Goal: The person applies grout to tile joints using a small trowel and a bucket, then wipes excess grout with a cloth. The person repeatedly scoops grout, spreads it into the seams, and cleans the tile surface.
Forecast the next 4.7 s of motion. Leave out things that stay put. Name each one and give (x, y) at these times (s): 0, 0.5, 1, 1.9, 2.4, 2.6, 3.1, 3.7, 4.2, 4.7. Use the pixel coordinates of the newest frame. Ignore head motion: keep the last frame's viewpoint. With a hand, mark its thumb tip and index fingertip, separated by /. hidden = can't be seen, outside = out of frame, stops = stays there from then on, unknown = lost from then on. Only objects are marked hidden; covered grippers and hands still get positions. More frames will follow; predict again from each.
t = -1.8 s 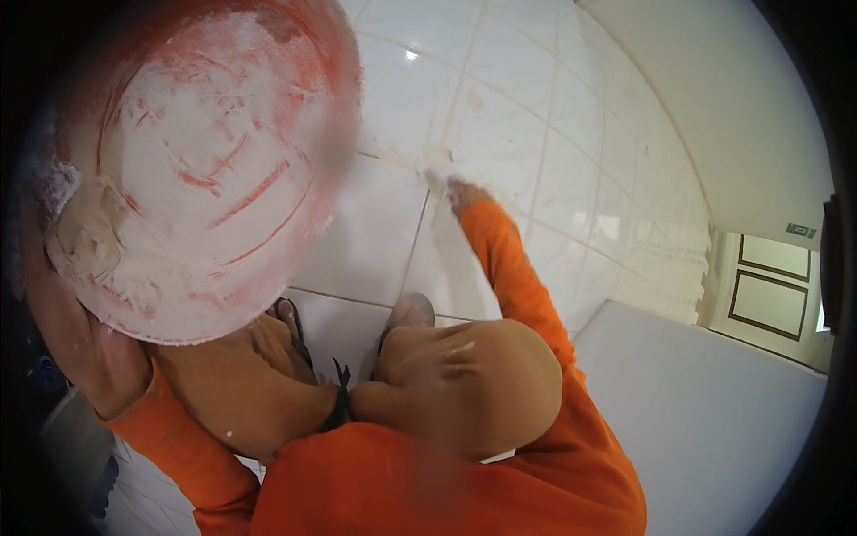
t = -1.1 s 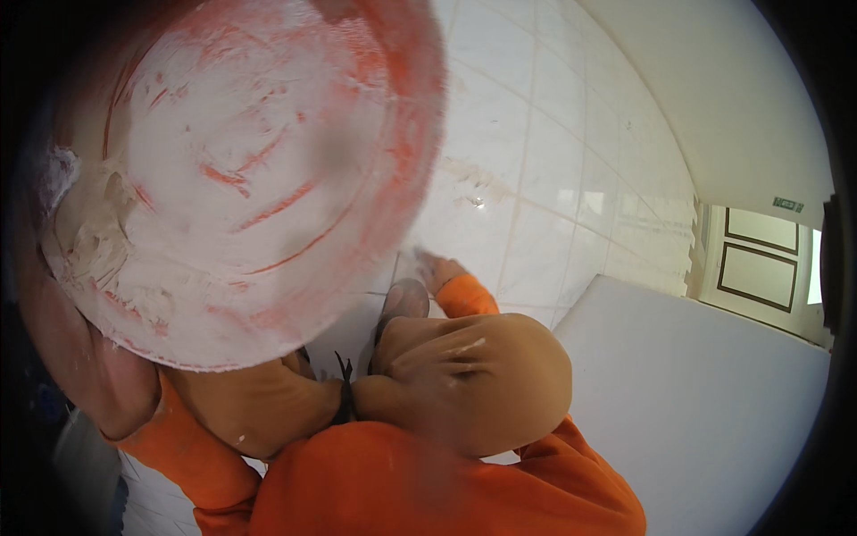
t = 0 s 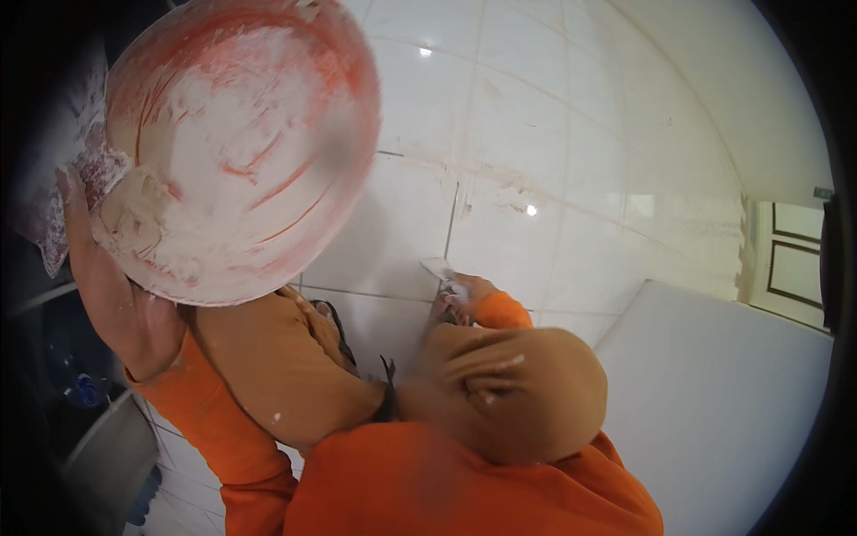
red plastic grout bowl: (237, 151) (348, 235) (371, 243) stops
small putty trowel: (446, 279) (461, 259) (421, 238) (385, 259) (382, 257) (363, 288) (379, 261) (422, 246) (399, 256) (376, 265)
grout-stained reddish wiping sheet: (74, 181) (272, 194) (320, 222) (337, 252) (337, 252) (332, 245) (338, 259) (311, 249) (317, 243) (542, 199)
left hand: (145, 236)/(117, 168) (278, 206)/(279, 200) (312, 233)/(317, 220) (330, 260)/(332, 231) (333, 263)/(331, 230) (327, 256)/(319, 223) (328, 274)/(327, 247) (298, 252)/(304, 247) (309, 252)/(320, 242) (348, 268)/(353, 275)
right hand: (453, 291)/(451, 268) (464, 266)/(453, 259) (428, 260)/(417, 236) (401, 285)/(387, 254) (394, 283)/(386, 260) (381, 287)/(371, 267) (393, 283)/(379, 265) (431, 261)/(432, 238) (351, 292)/(349, 260) (540, 205)/(537, 195)

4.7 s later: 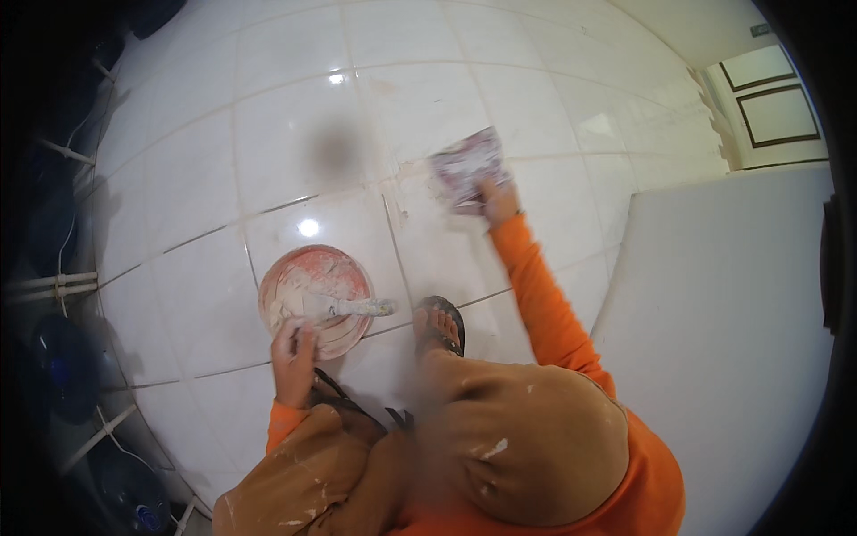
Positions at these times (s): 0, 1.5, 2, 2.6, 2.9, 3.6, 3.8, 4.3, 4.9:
grout-stained reddish wiping sheet: (469, 172) (485, 145) (411, 186) (486, 151) (435, 175) (479, 177) (420, 199) (363, 72) (389, 187)
left hand: (307, 325)/(317, 328) (339, 380)/(339, 367) (337, 380)/(337, 366) (337, 383)/(336, 367) (336, 382)/(339, 370) (338, 380)/(337, 366) (339, 381)/(337, 368) (345, 393)/(339, 382) (342, 389)/(339, 382)
right hand: (468, 178)/(463, 169) (481, 156)/(476, 138) (423, 193)/(415, 175) (485, 162)/(480, 146) (454, 182)/(439, 163) (471, 192)/(467, 170) (425, 217)/(423, 194) (376, 82)/(358, 78) (414, 182)/(383, 178)

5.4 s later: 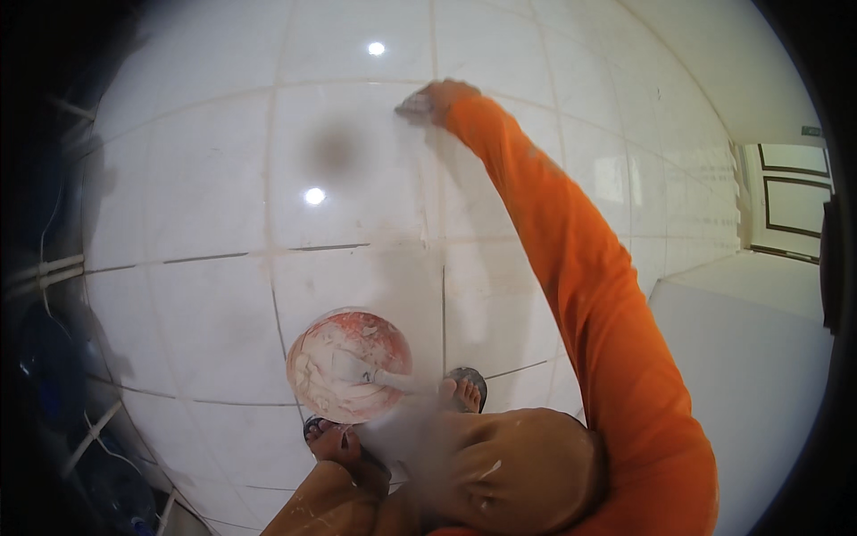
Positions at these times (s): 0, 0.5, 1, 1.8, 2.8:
red plastic grout bowl: (348, 364) (348, 364) (348, 364) (348, 363) (219, 406)
small putty trowel: (375, 377) (375, 377) (375, 377) (375, 373) (213, 387)
grout-stained reddish wiping sheet: (415, 106) (437, 149) (435, 241) (441, 305) (314, 224)
left hand: (350, 433)/(345, 424) (348, 430)/(344, 420) (352, 434)/(346, 429) (326, 404)/(312, 384) (276, 473)/(277, 458)
right hand: (420, 120)/(408, 112) (440, 164)/(427, 152) (460, 250)/(427, 238) (442, 320)/(411, 309) (342, 202)/(310, 223)

